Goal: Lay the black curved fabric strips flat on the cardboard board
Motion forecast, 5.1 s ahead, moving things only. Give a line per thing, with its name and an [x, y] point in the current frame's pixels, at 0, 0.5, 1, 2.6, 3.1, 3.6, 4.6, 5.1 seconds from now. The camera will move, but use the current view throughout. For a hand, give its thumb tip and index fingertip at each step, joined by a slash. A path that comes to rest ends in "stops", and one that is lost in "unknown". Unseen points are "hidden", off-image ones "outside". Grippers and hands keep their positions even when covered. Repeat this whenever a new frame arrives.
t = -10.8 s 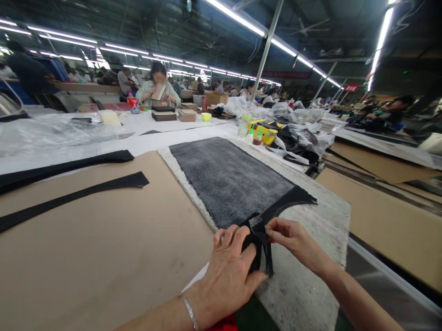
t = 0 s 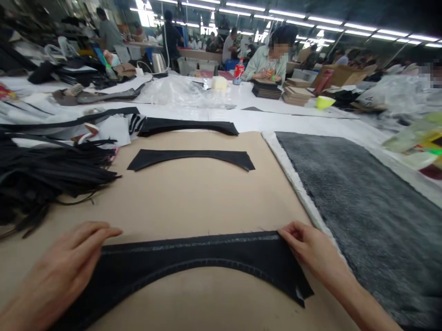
black curved fabric strip: [202, 251] [205, 251] [206, 249] [197, 252] [172, 257] [179, 253] stops
left hand: [112, 249]/[132, 233] [178, 261]/[200, 248] [183, 257]/[200, 242] [104, 259]/[124, 246] [88, 245]/[102, 238] [89, 248]/[92, 250] [91, 256]/[96, 256] [67, 261]/[87, 248]
right hand: [283, 231]/[289, 242] [283, 231]/[286, 239] [285, 231]/[287, 240] [234, 252]/[212, 244] [169, 248]/[163, 239] [131, 243]/[128, 246] [135, 249]/[123, 256] [135, 253]/[123, 255]

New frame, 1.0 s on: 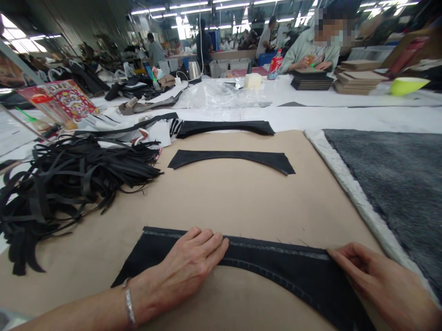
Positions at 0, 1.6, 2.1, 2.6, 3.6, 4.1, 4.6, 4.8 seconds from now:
black curved fabric strip: [235, 252] [228, 253] [203, 253] [209, 251] [210, 248] [210, 249] [222, 249] [219, 250]
left hand: [213, 256]/[230, 244] [149, 243]/[163, 234] [138, 228]/[147, 224] [138, 231]/[140, 233] [140, 238]/[143, 238] [124, 238]/[137, 231] [142, 245]/[162, 234] [146, 245]/[167, 236]
right hand: [335, 252]/[337, 263] [267, 262]/[242, 249] [201, 245]/[196, 234] [168, 232]/[166, 235] [171, 238]/[162, 243] [171, 242]/[162, 242] [177, 239]/[173, 239] [191, 240]/[188, 243]

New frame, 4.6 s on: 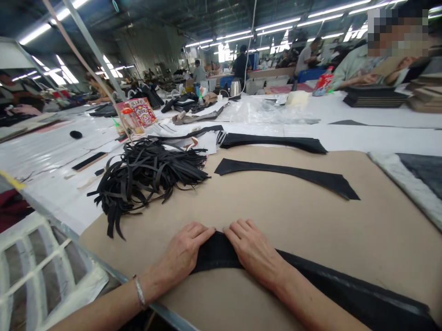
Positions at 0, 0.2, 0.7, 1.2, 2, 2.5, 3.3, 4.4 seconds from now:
black curved fabric strip: [280, 262] [275, 263] [271, 259] [268, 260] [281, 266] [283, 267] [286, 268] [300, 274]
left hand: [201, 238]/[216, 232] [204, 239]/[220, 235] [209, 244]/[223, 240] [208, 239]/[222, 236] [235, 254]/[257, 246] [242, 258]/[259, 252] [244, 258]/[267, 251] [271, 268]/[299, 263]
right hand: [230, 240]/[226, 240] [243, 245]/[241, 247] [255, 254]/[246, 247] [254, 255]/[248, 250] [288, 264]/[285, 262] [298, 271]/[290, 264] [299, 273]/[291, 263] [352, 293]/[351, 297]

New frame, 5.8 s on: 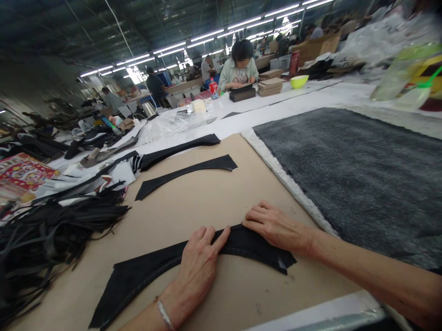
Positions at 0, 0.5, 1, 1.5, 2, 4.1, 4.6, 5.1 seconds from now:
black curved fabric strip: [191, 249] [191, 249] [190, 249] [191, 248] [192, 248] [201, 244] [198, 194] [179, 173]
left hand: [209, 245]/[229, 227] [223, 241]/[232, 238] [229, 240]/[242, 225] [230, 241]/[248, 224] [233, 242]/[249, 226] [196, 255]/[196, 236] [167, 258]/[169, 240] [129, 193]/[133, 190]
right hand: [251, 226]/[246, 229] [253, 230]/[246, 228] [261, 224]/[251, 222] [287, 216]/[261, 208] [275, 221]/[258, 219] unknown

